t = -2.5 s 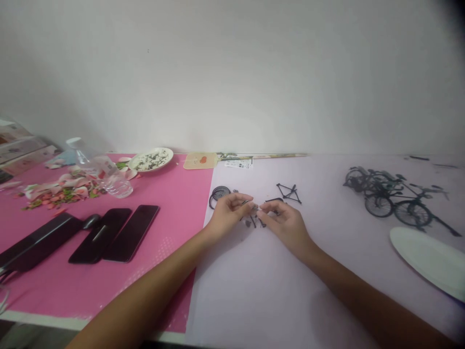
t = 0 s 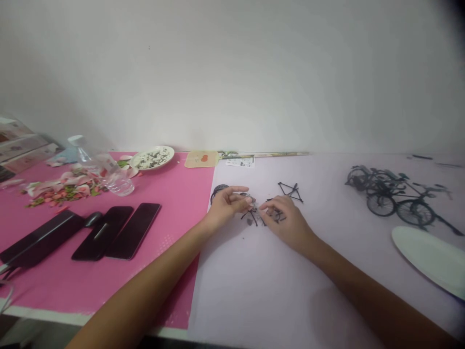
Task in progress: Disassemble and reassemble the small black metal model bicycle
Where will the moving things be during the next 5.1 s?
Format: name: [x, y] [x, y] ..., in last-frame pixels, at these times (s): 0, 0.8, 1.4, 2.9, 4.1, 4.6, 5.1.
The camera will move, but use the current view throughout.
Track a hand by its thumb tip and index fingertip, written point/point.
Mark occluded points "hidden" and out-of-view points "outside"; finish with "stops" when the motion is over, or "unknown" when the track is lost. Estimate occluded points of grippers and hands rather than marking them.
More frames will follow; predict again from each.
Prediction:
left hand: [254, 199]/[248, 191] [250, 196]/[245, 190] [249, 197]/[244, 189] [262, 210]/[256, 200] [263, 213]/[254, 200] stops
right hand: [262, 212]/[262, 212] [263, 215]/[258, 212] [256, 225]/[250, 224] [265, 205]/[265, 213] [263, 208]/[265, 213] [263, 206]/[265, 207] [262, 208]/[265, 209]

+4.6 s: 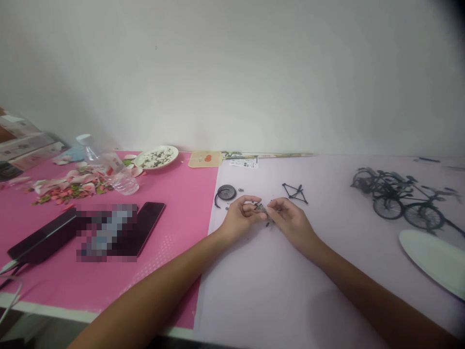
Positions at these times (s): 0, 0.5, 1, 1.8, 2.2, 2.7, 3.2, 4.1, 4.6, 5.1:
black diamond-shaped bicycle frame piece: [293, 192] [293, 192] [293, 192] [293, 192] [294, 191] [282, 189] stops
mini screwdriver: hidden hidden hidden hidden hidden [299, 192] [300, 190] [275, 202] stops
left hand: [270, 216]/[261, 202] [269, 216]/[260, 202] [270, 217]/[261, 202] [268, 214]/[262, 203] [269, 214]/[262, 203] [270, 215]/[262, 203] [269, 216]/[261, 203] [263, 209]/[260, 203] stops
right hand: [268, 207]/[269, 208] [267, 209]/[270, 210] [267, 209]/[271, 210] [308, 189]/[310, 182] [300, 195]/[304, 189] [305, 196]/[296, 187] [309, 193]/[302, 192] [284, 200]/[280, 201] stops

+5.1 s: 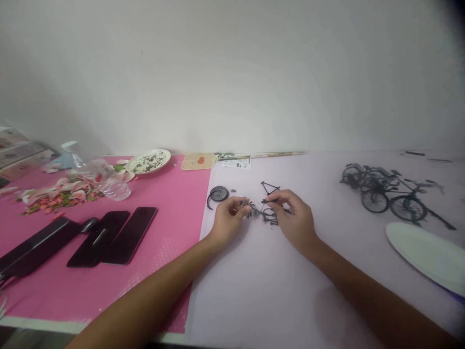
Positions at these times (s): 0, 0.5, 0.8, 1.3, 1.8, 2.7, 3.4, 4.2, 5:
mini screwdriver: [264, 201] [264, 201] [264, 201] [264, 201] [263, 201] [262, 202] [264, 201] [259, 208] [259, 210]
right hand: [273, 200]/[270, 200] [274, 200]/[269, 200] [274, 200]/[269, 201] [273, 201]/[269, 201] [273, 201]/[268, 201] [269, 201]/[270, 201] [268, 201]/[268, 199] [262, 210]/[264, 210] [265, 203]/[268, 218]

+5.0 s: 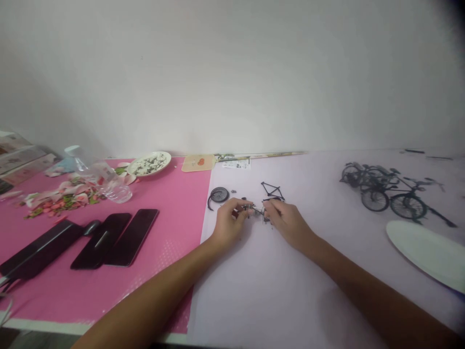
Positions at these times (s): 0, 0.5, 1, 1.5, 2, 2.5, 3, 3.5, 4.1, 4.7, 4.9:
right hand: [265, 203]/[269, 218] [261, 208]/[265, 210] [264, 204]/[270, 218] [262, 207]/[265, 210] [264, 206]/[267, 213] [262, 207]/[265, 209] [263, 206]/[268, 215] [262, 208]/[265, 210] [263, 205]/[273, 218] [261, 208]/[267, 214] [263, 205]/[270, 219]

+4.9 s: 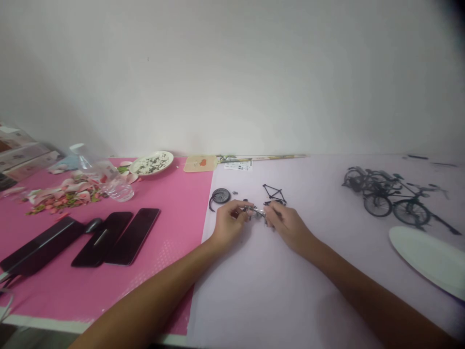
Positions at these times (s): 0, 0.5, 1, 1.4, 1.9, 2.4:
mini screwdriver: [260, 211] [260, 213] [261, 213] [261, 212] [265, 204] [266, 202]
left hand: [252, 210]/[253, 207] [252, 210]/[253, 206] [253, 211]/[253, 207] [252, 210]/[247, 197] [251, 212]/[253, 204] [239, 216]/[254, 213]
right hand: [265, 207]/[272, 222] [264, 210]/[268, 213] [265, 207]/[274, 220] [265, 206]/[273, 222] [270, 203]/[271, 215] [272, 202]/[271, 210]

